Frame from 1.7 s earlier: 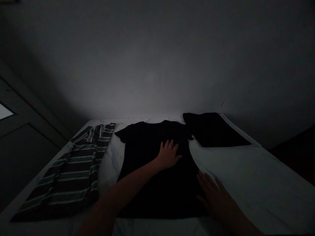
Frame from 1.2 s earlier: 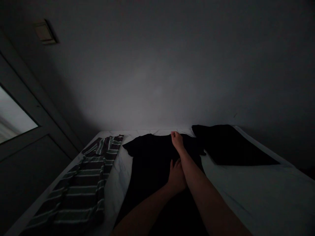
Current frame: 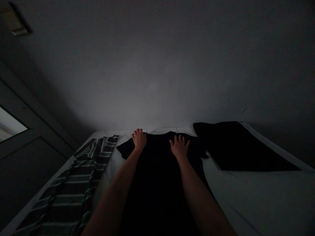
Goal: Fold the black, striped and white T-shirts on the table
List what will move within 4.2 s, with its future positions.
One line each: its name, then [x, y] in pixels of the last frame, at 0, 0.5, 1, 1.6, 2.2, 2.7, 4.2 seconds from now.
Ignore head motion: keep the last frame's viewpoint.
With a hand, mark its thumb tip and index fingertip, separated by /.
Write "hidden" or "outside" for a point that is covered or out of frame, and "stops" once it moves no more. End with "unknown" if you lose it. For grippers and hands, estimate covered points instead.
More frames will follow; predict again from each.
black T-shirt: [160, 174] [160, 174] [160, 174] [160, 174] [160, 174] [160, 174] [167, 181]
left hand: [145, 135]/[142, 131] [135, 144]/[135, 139] [170, 177]/[163, 161] outside outside unknown
right hand: [171, 140]/[176, 136] [176, 140]/[182, 138] [177, 140]/[182, 138] [181, 197]/[173, 178] [210, 233]/outside [135, 154]/[134, 157] [146, 141]/[146, 138]

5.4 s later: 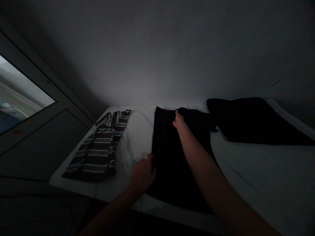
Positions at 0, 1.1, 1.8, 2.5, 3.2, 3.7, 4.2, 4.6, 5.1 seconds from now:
left hand: [153, 168]/[153, 159] [153, 133]/[153, 132] [159, 108]/[159, 105] [162, 173]/[167, 159] [160, 193]/[160, 182] [150, 197]/[156, 195] [204, 115]/[209, 116] [211, 117]/[221, 116] [191, 102]/[188, 104]
right hand: [173, 109]/[170, 110] [170, 116]/[174, 113] [175, 118]/[176, 113] [166, 159]/[160, 148] [166, 192]/[161, 190] [179, 182]/[174, 169] [218, 178]/[220, 168] [222, 181]/[219, 181] [198, 189]/[189, 179]

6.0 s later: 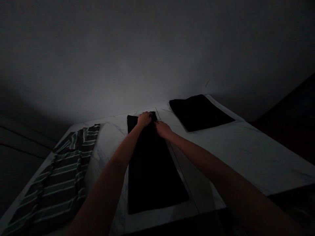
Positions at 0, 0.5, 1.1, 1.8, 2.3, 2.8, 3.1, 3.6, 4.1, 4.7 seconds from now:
black T-shirt: [150, 156] [149, 154] [149, 154] [148, 167] [149, 147] [148, 146] [147, 147] [150, 150] [147, 151] [202, 102]
left hand: [148, 117]/[151, 115] [152, 122]/[154, 118] [140, 174]/[146, 158] outside/[152, 233] [130, 133]/[128, 128] [127, 136]/[124, 130] [132, 157]/[128, 149] [130, 157]/[125, 149] unknown
right hand: [156, 128]/[154, 125] [156, 162]/[151, 148] [189, 203]/[173, 197] [189, 205]/[180, 201] [154, 125]/[155, 120] [153, 131]/[154, 124] [163, 149]/[163, 140] [164, 147]/[166, 140] [154, 136]/[154, 132] [201, 93]/[199, 93]

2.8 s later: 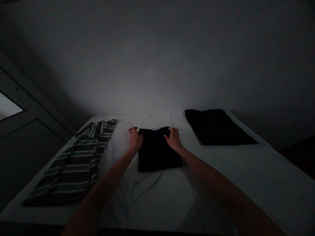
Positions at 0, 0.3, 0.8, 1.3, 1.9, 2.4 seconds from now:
black T-shirt: [158, 149] [158, 150] [161, 153] [158, 153] [223, 117] [219, 123]
left hand: [141, 135]/[139, 129] [142, 156]/[140, 148] [141, 155]/[137, 147] unknown
right hand: [166, 135]/[167, 129] [174, 155]/[175, 147] [175, 154]/[177, 147] [166, 141]/[166, 137] [223, 107]/[219, 106] [225, 122]/[224, 119]

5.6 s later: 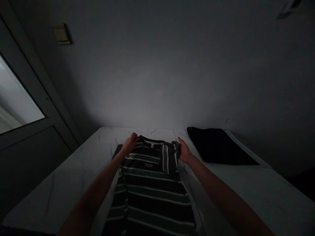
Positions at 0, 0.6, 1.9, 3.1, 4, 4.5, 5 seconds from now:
striped T-shirt: [150, 187] [144, 146] [153, 107] [162, 176] [156, 167] stops
left hand: [138, 139]/[138, 138] [134, 69]/[127, 68] [123, 61]/[116, 60] [107, 99]/[107, 102] [141, 133]/[141, 133] [136, 133]/[132, 134] [135, 134]/[135, 131]

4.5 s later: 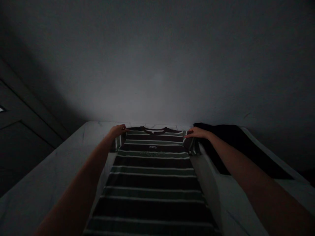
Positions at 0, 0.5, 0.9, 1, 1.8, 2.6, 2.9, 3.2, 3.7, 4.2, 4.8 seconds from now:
striped T-shirt: [153, 172] [154, 174] [154, 176] [154, 176] [154, 176] [159, 175] [159, 177] [164, 180] [163, 179] [161, 181] [159, 176]
left hand: [129, 131]/[125, 131] [127, 133]/[128, 128] [148, 178]/[155, 165] [142, 199]/[153, 183] [104, 215]/[99, 198] [123, 168]/[116, 163] [114, 206]/[118, 195] [129, 232]/[141, 214] outside/[145, 235] [161, 151]/[163, 151] [205, 146]/[200, 139]
right hand: [183, 138]/[187, 138] [179, 136]/[179, 132] [161, 186]/[152, 168] [172, 216]/[157, 193] [169, 227]/[166, 225] [119, 137]/[114, 135] [138, 124]/[136, 125] [152, 122]/[153, 122] [155, 129]/[160, 128] [169, 174]/[170, 161] [198, 200]/[198, 185]

